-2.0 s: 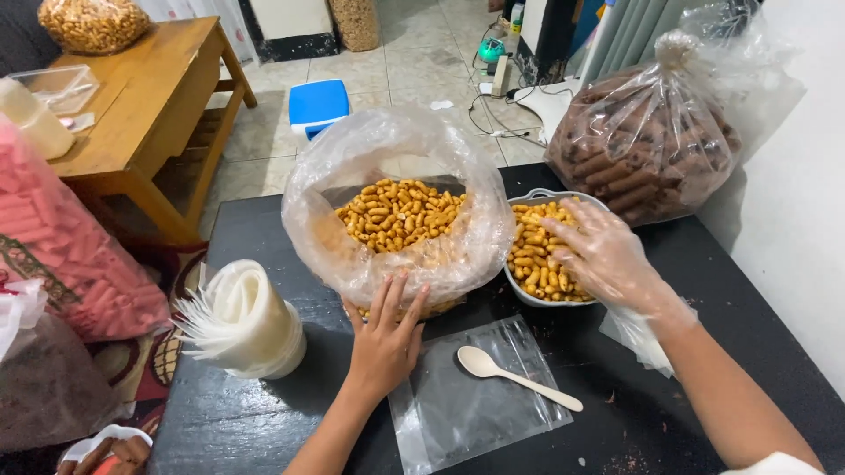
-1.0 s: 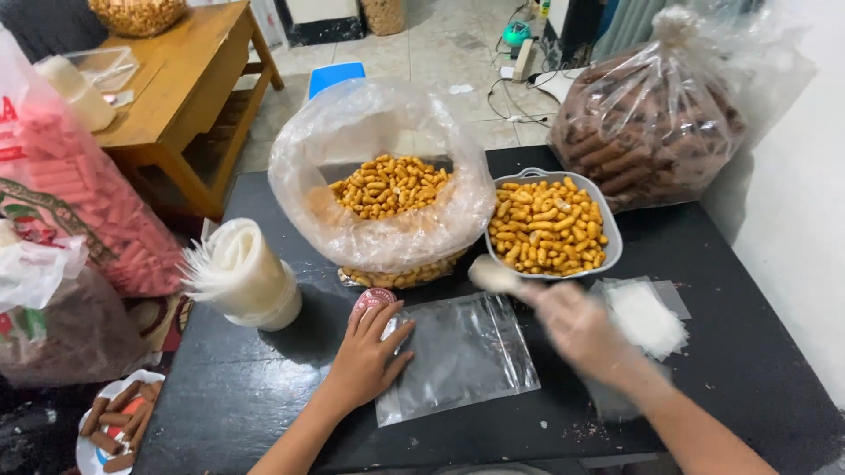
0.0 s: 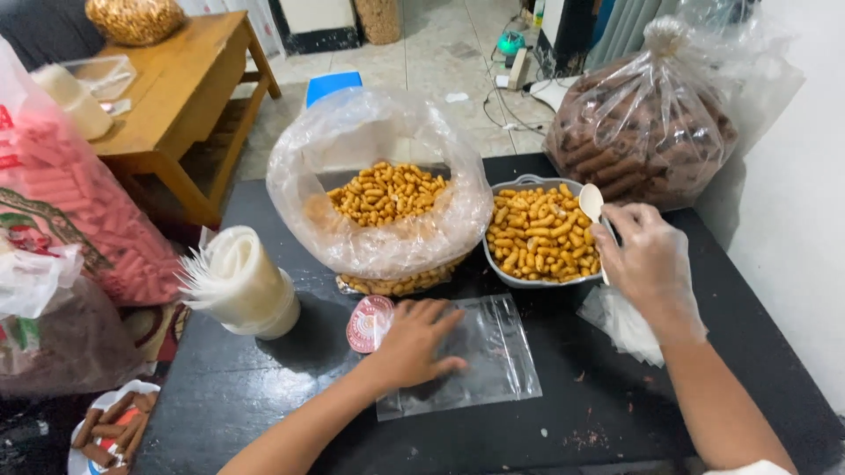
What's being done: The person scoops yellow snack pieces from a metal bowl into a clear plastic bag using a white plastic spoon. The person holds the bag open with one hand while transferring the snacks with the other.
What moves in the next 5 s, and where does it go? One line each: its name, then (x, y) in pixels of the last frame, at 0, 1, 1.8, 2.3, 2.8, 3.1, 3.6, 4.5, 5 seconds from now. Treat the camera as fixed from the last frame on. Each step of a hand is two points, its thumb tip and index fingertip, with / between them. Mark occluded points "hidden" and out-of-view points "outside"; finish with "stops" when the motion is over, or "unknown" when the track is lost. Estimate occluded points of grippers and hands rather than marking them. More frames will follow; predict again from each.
clear plastic zip pouch: (458, 356) (475, 350) (467, 359) (467, 362) (467, 370) (471, 376) (476, 374) (453, 355) (439, 336)
left hand: (465, 365)/(462, 309) (424, 312)/(412, 276) (429, 298)/(431, 270) (432, 307)/(438, 287) (427, 305)/(421, 306) (437, 324)/(435, 335) (444, 334)/(439, 338) (444, 343)/(430, 296) (367, 345)/(367, 338)
right hand: (591, 234)/(598, 215) (508, 297)/(510, 306) (484, 298)/(463, 296) (486, 299)/(463, 303) (478, 314)/(468, 295) (486, 320)/(483, 286) (468, 332)/(462, 316) (473, 350)/(493, 337) (496, 344)/(530, 351)

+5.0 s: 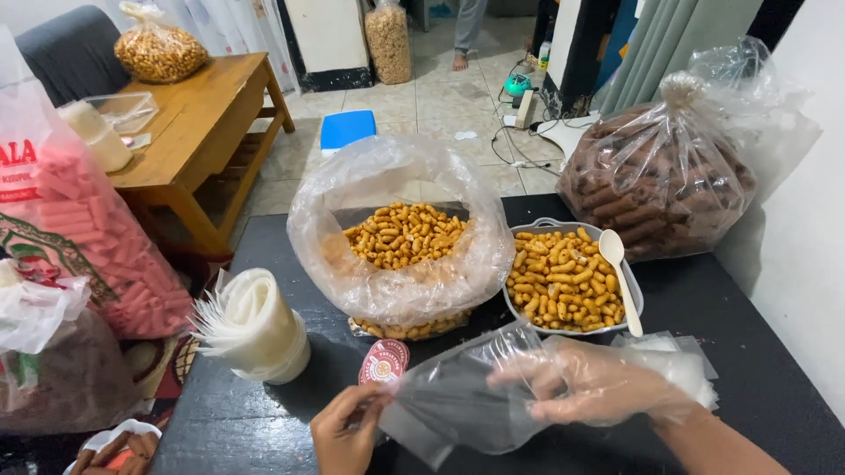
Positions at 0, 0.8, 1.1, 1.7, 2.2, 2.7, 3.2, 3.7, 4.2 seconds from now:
white plastic spoon: (622, 280) (622, 280) (622, 280) (622, 280) (622, 280) (622, 272) (626, 256) (630, 322) (583, 300)
clear plastic zip pouch: (462, 393) (445, 373) (446, 387) (446, 396) (463, 376) (471, 378) (470, 379) (460, 386) (467, 385)
left hand: (384, 400)/(385, 392) (373, 392)/(360, 363) (381, 406)/(365, 365) (486, 416)/(437, 315) (503, 413)/(477, 329) (503, 401)/(459, 320) (497, 395)/(456, 319) (496, 404)/(461, 324) (499, 403)/(463, 325)
right hand: (530, 411)/(566, 419) (511, 363)/(540, 374) (498, 389)/(514, 392) (503, 403)/(523, 409) (496, 375)/(520, 390) (611, 264)/(609, 276) (649, 274)/(634, 255) (659, 317)/(653, 317) (598, 301)/(590, 308)

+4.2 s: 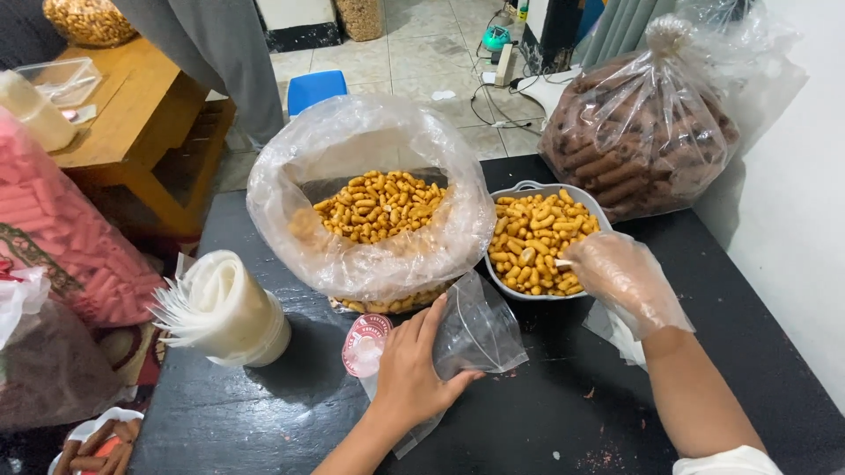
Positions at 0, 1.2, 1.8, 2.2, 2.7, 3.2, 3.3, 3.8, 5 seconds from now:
white plastic spoon: (565, 263) (563, 257) (568, 275) (556, 269) (566, 267) (551, 264) (553, 250) (546, 263) (621, 269)
left hand: (482, 372)/(443, 297) (480, 355)/(437, 286) (482, 365)/(441, 294) (482, 363)/(442, 293) (482, 355)/(440, 290) stops
right hand: (580, 265)/(573, 272) (591, 266)/(569, 256) (587, 272)/(593, 274) (573, 269)/(577, 284) (575, 267)/(583, 275) (575, 269)/(563, 264) (575, 257)/(565, 252) (563, 265)/(563, 258) (679, 266)/(672, 272)

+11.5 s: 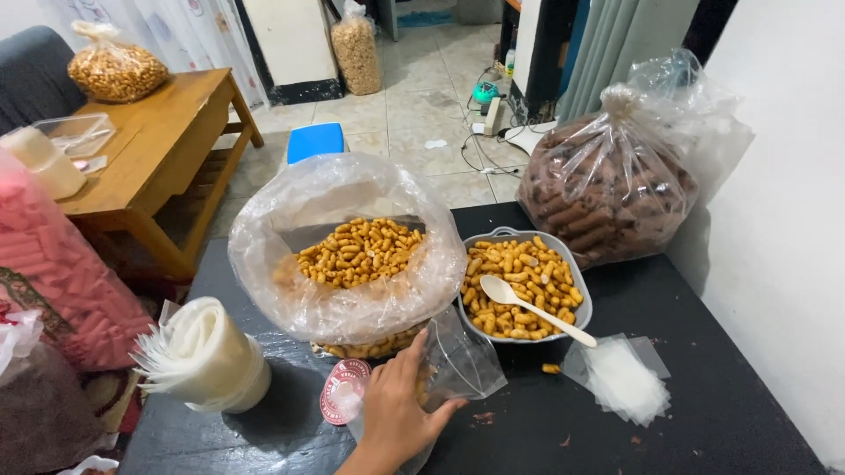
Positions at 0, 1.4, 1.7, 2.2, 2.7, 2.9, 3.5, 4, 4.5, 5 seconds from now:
white plastic spoon: (531, 307) (555, 273) (556, 290) (552, 286) (527, 295) (483, 304) (542, 244) (540, 285) (554, 276) (527, 290)
left hand: (463, 400)/(421, 330) (467, 393)/(426, 324) (467, 393)/(428, 324) (467, 388)/(426, 321) (470, 383)/(429, 322) (470, 384)/(427, 322) (465, 391)/(422, 327) (466, 390)/(421, 326) (466, 384)/(425, 323) (469, 381)/(423, 321)

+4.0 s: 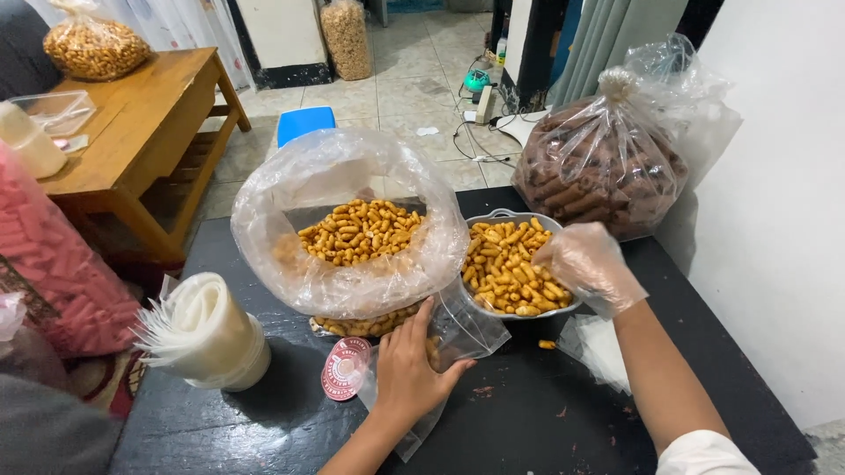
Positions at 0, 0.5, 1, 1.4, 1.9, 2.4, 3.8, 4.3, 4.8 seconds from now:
white plastic spoon: (541, 263) (550, 257) (531, 265) (528, 250) (559, 265) (561, 280) (538, 252) (530, 263) (539, 273)
clear plastic zip pouch: (436, 364) (434, 361) (435, 359) (433, 361) (434, 369) (433, 369) (441, 369) (391, 380) (385, 382)
left hand: (471, 362)/(428, 300) (472, 356)/(432, 297) (474, 354)/(430, 295) (471, 358)/(425, 295) (468, 372)/(423, 309) (467, 373)/(424, 309) (466, 380)/(423, 312) (408, 400)/(351, 337) (405, 398)/(350, 337)
right hand: (547, 260)/(539, 259) (597, 229)/(574, 228) (541, 257)/(534, 254) (569, 233)/(545, 251) (607, 264)/(583, 270) (584, 268)/(578, 274) (561, 258)/(550, 251) (550, 276)/(542, 264) (552, 350)/(530, 340)

